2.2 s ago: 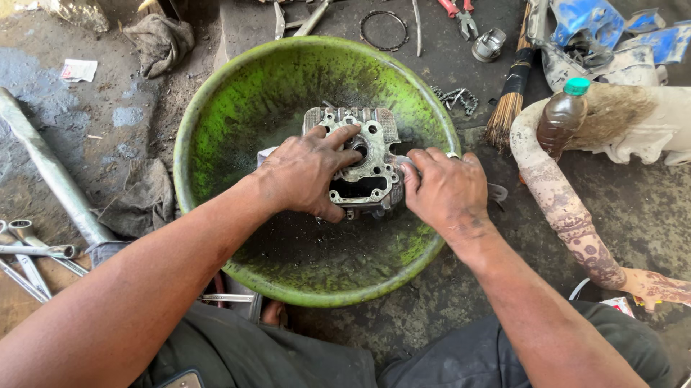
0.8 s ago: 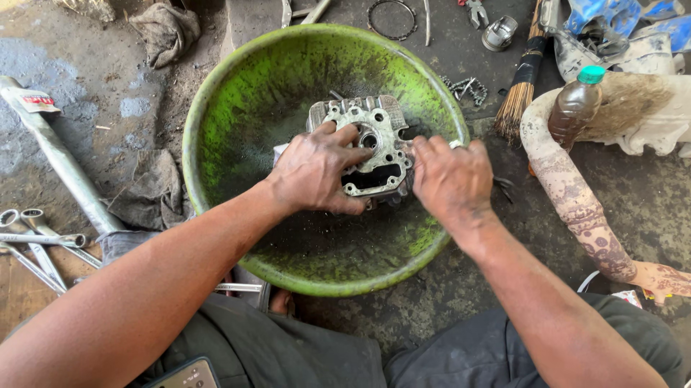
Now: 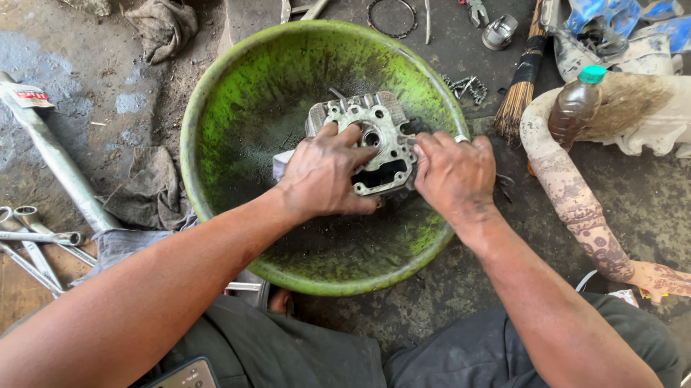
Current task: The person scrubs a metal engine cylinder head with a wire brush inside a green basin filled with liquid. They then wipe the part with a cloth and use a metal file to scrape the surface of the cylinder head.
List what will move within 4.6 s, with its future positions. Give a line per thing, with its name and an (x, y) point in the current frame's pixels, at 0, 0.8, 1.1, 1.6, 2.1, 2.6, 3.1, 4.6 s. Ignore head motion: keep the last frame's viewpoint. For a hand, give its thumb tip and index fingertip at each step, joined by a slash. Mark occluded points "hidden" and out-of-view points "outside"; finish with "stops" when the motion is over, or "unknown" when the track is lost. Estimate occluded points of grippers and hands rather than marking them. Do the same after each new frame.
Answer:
flat metal scraper blade: (458, 165) (456, 160) (457, 152) (457, 140) (455, 153) (449, 165) (450, 166) (451, 188)
left hand: (373, 206)/(374, 152) (372, 207)/(373, 151) (370, 207)/(372, 152) (366, 209)/(373, 155) (328, 203)/(359, 151) (356, 218)/(366, 142) (339, 207)/(368, 142) (350, 207)/(368, 145)
right hand: (423, 148)/(421, 141) (418, 139)/(417, 126) (420, 142)/(407, 129) (418, 143)/(406, 135) (430, 154)/(431, 141) (421, 161)/(420, 147) (412, 160)/(400, 158) (407, 173)/(416, 169)

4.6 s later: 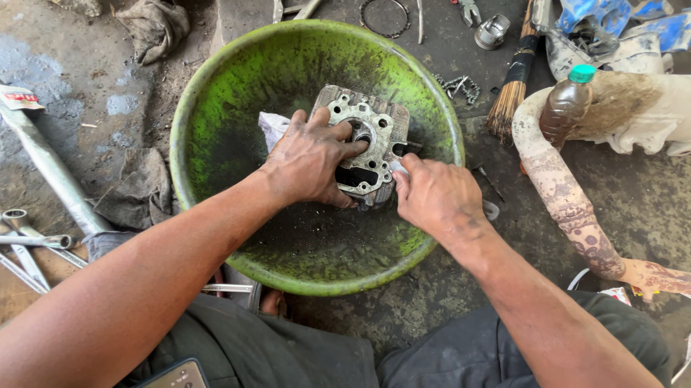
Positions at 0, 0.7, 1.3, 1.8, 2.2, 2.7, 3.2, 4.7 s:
flat metal scraper blade: (443, 189) (434, 175) (433, 178) (439, 174) (445, 166) (439, 156) (453, 155) (440, 167)
right hand: (399, 173)/(408, 169) (423, 171)/(418, 159) (400, 155)/(406, 161) (394, 149)/(402, 156) (397, 152)/(404, 151) (384, 152)/(389, 147) (393, 159)/(403, 156) (391, 147)/(394, 150)

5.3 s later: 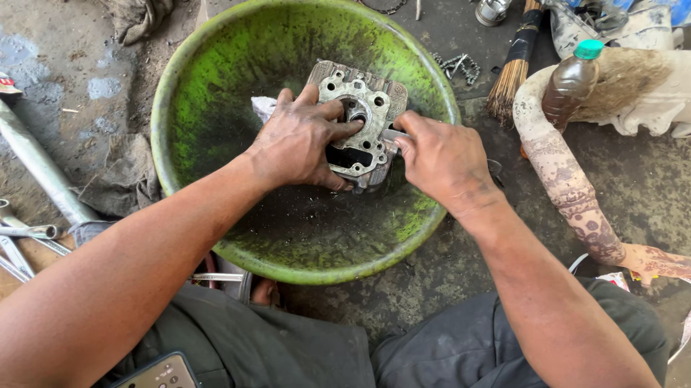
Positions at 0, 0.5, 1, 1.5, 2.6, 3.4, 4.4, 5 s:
flat metal scraper blade: (438, 150) (441, 134) (447, 118) (431, 116) (409, 121) (404, 123) (426, 99) (431, 88)
left hand: (338, 194)/(355, 125) (339, 195)/(356, 124) (331, 195)/(358, 127) (331, 193)/(358, 126) (292, 174)/(352, 135) (294, 173)/(353, 132) (325, 179)/(352, 115) (328, 184)/(351, 117)
right hand: (399, 139)/(403, 130) (400, 134)/(390, 127) (478, 86)/(456, 58) (391, 133)/(378, 138) (370, 147)/(366, 141) (370, 144)/(365, 141) (390, 124)/(391, 119) (398, 121)/(403, 102)

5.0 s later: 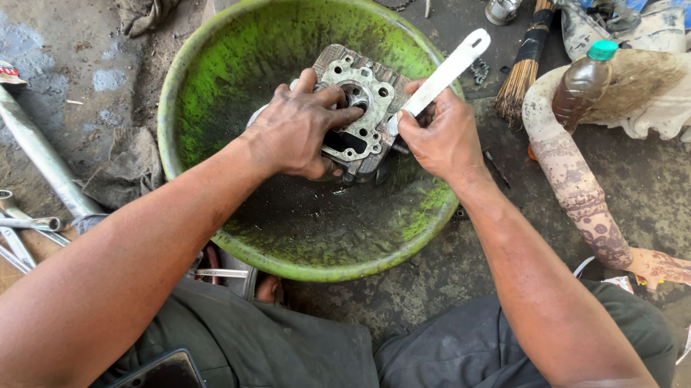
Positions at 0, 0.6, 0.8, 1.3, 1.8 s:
flat metal scraper blade: (438, 82) (421, 69) (421, 67) (426, 67) (412, 79)
left hand: (331, 178)/(356, 111) (349, 178)/(355, 109) stops
right hand: (404, 116)/(409, 95) (404, 104)/(402, 103) (406, 107)/(402, 107) (406, 107)/(404, 106) (403, 113)/(399, 115)

